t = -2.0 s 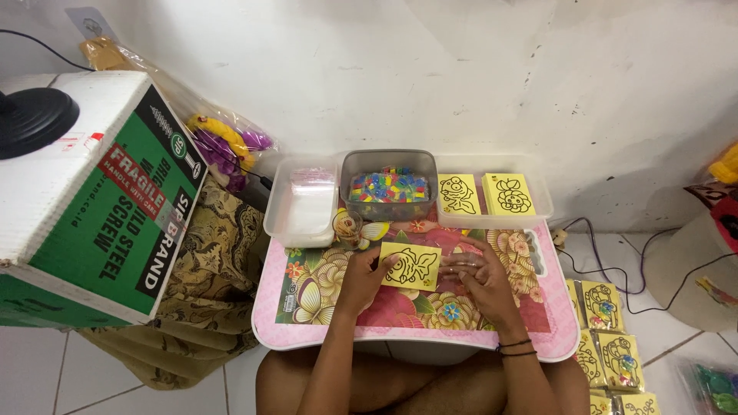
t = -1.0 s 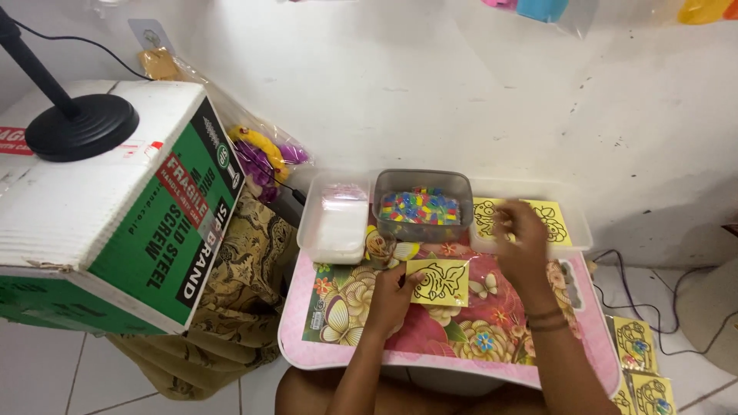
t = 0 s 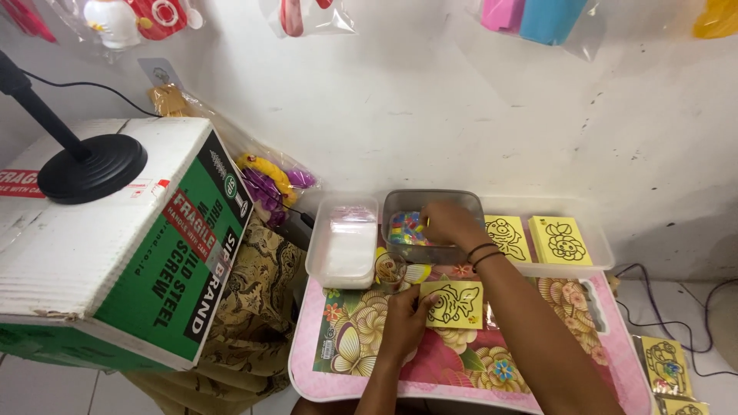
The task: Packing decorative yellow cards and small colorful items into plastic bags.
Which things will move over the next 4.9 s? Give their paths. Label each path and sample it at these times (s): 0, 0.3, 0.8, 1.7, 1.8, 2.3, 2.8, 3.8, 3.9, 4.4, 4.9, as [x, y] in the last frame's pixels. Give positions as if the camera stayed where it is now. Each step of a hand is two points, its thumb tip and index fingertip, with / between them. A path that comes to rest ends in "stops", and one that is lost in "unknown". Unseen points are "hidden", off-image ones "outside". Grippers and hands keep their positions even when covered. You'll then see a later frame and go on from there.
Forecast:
yellow fish card in clear plastic bag: [452, 304] [450, 303] [450, 306] [454, 314] [454, 314] [457, 320] [458, 320] [464, 321] [463, 321] [452, 308] [448, 308]
small packet of colorful pieces: hidden [478, 219] [521, 308] [471, 302] [470, 304] [463, 311] [463, 312] [458, 304] [458, 302] [441, 289] [438, 289]
left hand: [437, 293]/[431, 308] [435, 294]/[441, 295] [434, 298]/[439, 293] [441, 304]/[449, 303] [440, 305]/[448, 305] [442, 306]/[447, 303] [450, 311]/[451, 303] [445, 311]/[452, 321] [447, 310]/[453, 321] [431, 299]/[438, 305] [428, 296]/[434, 302]
right hand: [435, 230]/[432, 228] [476, 225]/[471, 228] [535, 316]/[530, 306] [481, 314]/[500, 288] [477, 311]/[491, 283] [460, 317]/[471, 308] [470, 318]/[466, 307] [470, 305]/[473, 301] [469, 305]/[473, 304] [537, 279]/[517, 293] [450, 270]/[445, 269]

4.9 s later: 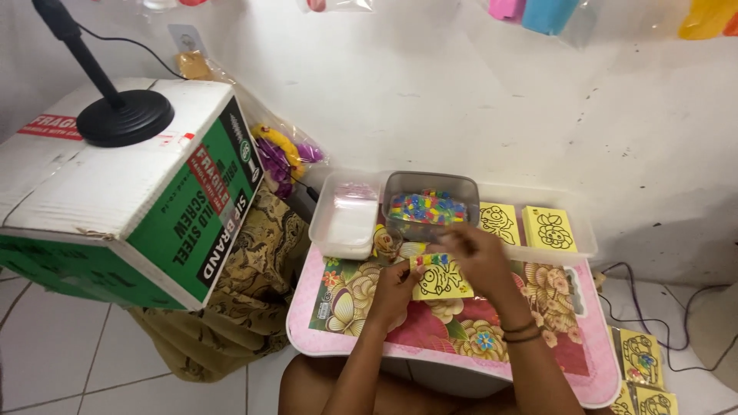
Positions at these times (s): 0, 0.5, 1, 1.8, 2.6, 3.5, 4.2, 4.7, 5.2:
yellow fish card in clear plastic bag: [441, 278] [433, 280] [442, 275] [444, 274] [443, 274] [442, 273] [462, 304] [456, 309] [455, 310]
small packet of colorful pieces: [432, 261] [433, 260] [433, 258] [433, 257] [432, 258] [431, 257] [455, 308] [446, 314] [446, 313]
left hand: [423, 266]/[428, 273] [423, 265]/[420, 284] [426, 264]/[430, 274] [424, 262]/[429, 271] [424, 262]/[428, 271] [424, 262]/[428, 271] [432, 272]/[432, 258] [431, 277]/[428, 256] [434, 277]/[438, 267]
right hand: [445, 238]/[441, 237] [392, 237]/[397, 239] [436, 216]/[438, 214] [514, 275]/[512, 277] [488, 268]/[470, 273] [467, 295]/[477, 259] [484, 283]/[516, 252] [473, 287]/[487, 257] [470, 287]/[474, 267]

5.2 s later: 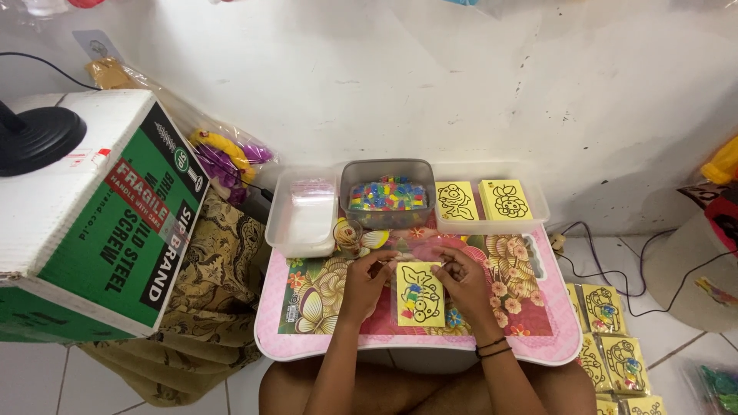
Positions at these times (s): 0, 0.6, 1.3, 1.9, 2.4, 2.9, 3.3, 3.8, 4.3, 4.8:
yellow fish card in clear plastic bag: [421, 293] [415, 292] [415, 290] [415, 290] [426, 280] [427, 282] [417, 280] [415, 280] [425, 279] [426, 282]
small packet of colorful pieces: [412, 297] [408, 296] [407, 293] [407, 295] [419, 281] stops
left hand: [396, 264]/[400, 253] [393, 260]/[394, 251] [393, 259]/[398, 263] [389, 259]/[393, 269] [396, 262]/[400, 263] [416, 280]/[416, 264] [412, 273]/[414, 260] [413, 273]/[413, 253] [416, 276]/[414, 253] [418, 279]/[417, 252]
right hand: [432, 269]/[435, 248] [432, 267]/[433, 259] [435, 265]/[438, 267] [435, 264]/[437, 264] [451, 254]/[448, 258] [437, 259]/[440, 248] [417, 275]/[418, 257] [416, 274]/[417, 256] [437, 267]/[446, 252] [444, 268]/[448, 248]

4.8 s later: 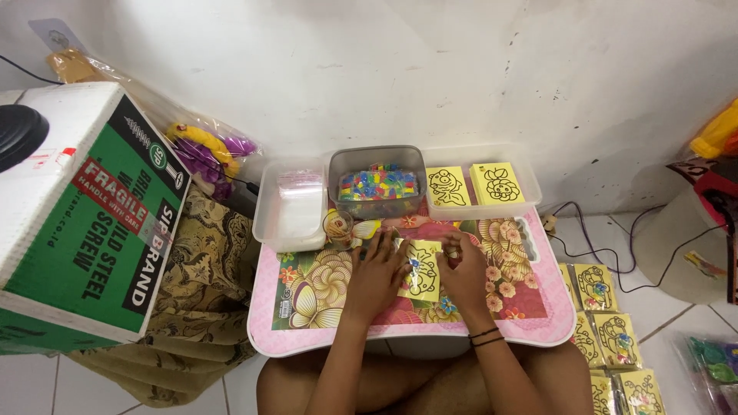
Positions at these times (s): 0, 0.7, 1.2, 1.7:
left hand: [411, 267]/[409, 240] [393, 258]/[376, 225] [394, 258]/[376, 226] [395, 258]/[383, 227]
right hand: [437, 254]/[441, 235] [436, 255]/[443, 234] [432, 257]/[432, 237] [435, 252]/[435, 251]

